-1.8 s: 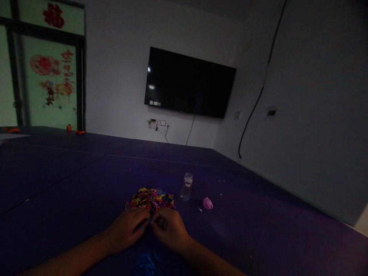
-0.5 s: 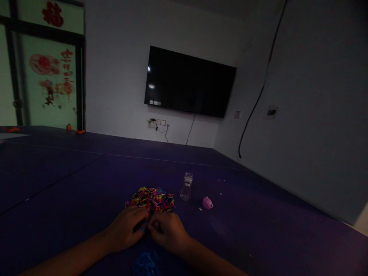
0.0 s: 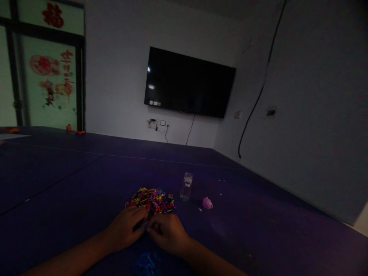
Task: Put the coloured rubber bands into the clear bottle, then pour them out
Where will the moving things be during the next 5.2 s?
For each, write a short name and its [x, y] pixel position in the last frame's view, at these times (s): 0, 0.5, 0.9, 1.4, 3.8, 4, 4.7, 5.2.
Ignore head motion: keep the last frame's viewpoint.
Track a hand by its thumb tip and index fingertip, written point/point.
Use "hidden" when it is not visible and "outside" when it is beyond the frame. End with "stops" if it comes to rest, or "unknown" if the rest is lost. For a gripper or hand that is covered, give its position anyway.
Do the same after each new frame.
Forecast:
blue rubber band: [146, 224] [144, 225] [143, 227] [144, 232] hidden hidden hidden hidden
left hand: [146, 224]/[145, 225] [144, 224]/[145, 223] [145, 222]/[142, 227] [150, 229]/[138, 232] [147, 245]/[147, 252] unknown
right hand: [149, 233]/[147, 232] [149, 232]/[145, 231] [149, 234]/[146, 236] [153, 225]/[150, 228] [152, 230]/[147, 233] [153, 233]/[150, 237] [161, 211]/[154, 206] [153, 219]/[148, 205]

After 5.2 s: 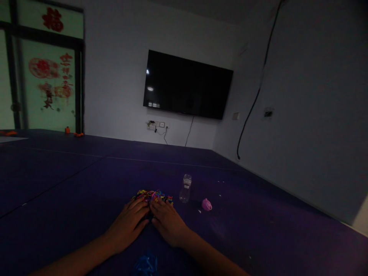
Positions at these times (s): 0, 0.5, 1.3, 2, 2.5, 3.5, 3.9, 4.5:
left hand: [145, 220]/[152, 211] [146, 220]/[151, 207] [145, 218]/[150, 207] [143, 215]/[150, 207] [142, 212]/[148, 207] [146, 220]/[153, 205] [146, 219]/[152, 204] [145, 215]/[150, 203]
right hand: [152, 222]/[147, 207] [153, 221]/[147, 212] [158, 215]/[153, 212] [161, 211]/[154, 207] [161, 212]/[154, 207] [159, 214]/[153, 217] [157, 215]/[152, 217] [162, 212]/[157, 214]

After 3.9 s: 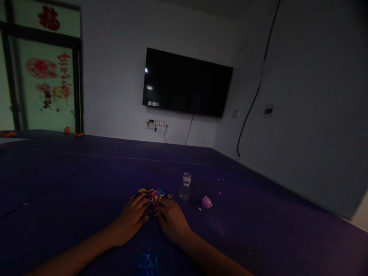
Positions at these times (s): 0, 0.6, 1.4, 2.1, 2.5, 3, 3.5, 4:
right hand: [158, 213]/[153, 216] [163, 210]/[158, 212] [159, 215]/[150, 201] [159, 214]/[151, 208] [158, 215]/[152, 216] [159, 215]/[151, 215] [155, 221]/[147, 211] [158, 218]/[151, 217]

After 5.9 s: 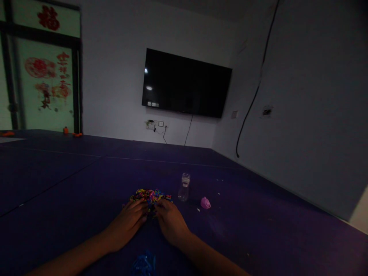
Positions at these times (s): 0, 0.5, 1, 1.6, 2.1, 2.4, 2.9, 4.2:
left hand: [146, 219]/[153, 210] [144, 217]/[151, 207] [145, 219]/[154, 207] [145, 220]/[154, 207] [146, 219]/[154, 213] [143, 235]/[148, 240] unknown
right hand: [158, 214]/[151, 213] [157, 216]/[149, 214] [157, 216]/[148, 212] [155, 216]/[146, 212] [155, 218]/[146, 211] [162, 209]/[153, 206] [164, 204]/[158, 204] [153, 216]/[147, 207]

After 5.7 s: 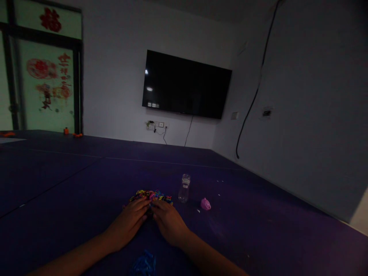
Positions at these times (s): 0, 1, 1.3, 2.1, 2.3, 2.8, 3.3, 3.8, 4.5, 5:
pile of multicoloured rubber bands: [151, 197] [151, 199] [151, 199] [151, 199] [151, 198] [152, 197] [149, 196] [152, 198] [153, 205] [151, 201]
right hand: [155, 217]/[147, 212] [156, 214]/[150, 215] [156, 214]/[150, 215] [156, 214]/[150, 215] [157, 214]/[150, 215] [157, 214]/[149, 208] [157, 215]/[148, 213] [158, 213]/[151, 215] [141, 264]/[144, 263] [160, 211]/[160, 221]

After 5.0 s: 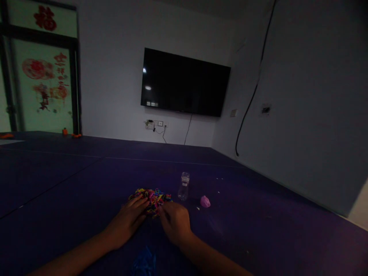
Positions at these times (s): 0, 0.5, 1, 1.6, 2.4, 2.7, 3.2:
left hand: [144, 216]/[151, 204] [149, 225]/[159, 212] [147, 224]/[159, 211] [146, 223]/[152, 214] [146, 223]/[152, 212] [146, 220]/[151, 209] [146, 221]/[155, 208]
right hand: [160, 210]/[160, 219] [167, 199]/[165, 209] [158, 208]/[151, 208] [164, 202]/[161, 210] [161, 206]/[156, 211] [161, 204]/[155, 207] [158, 208]/[150, 210]

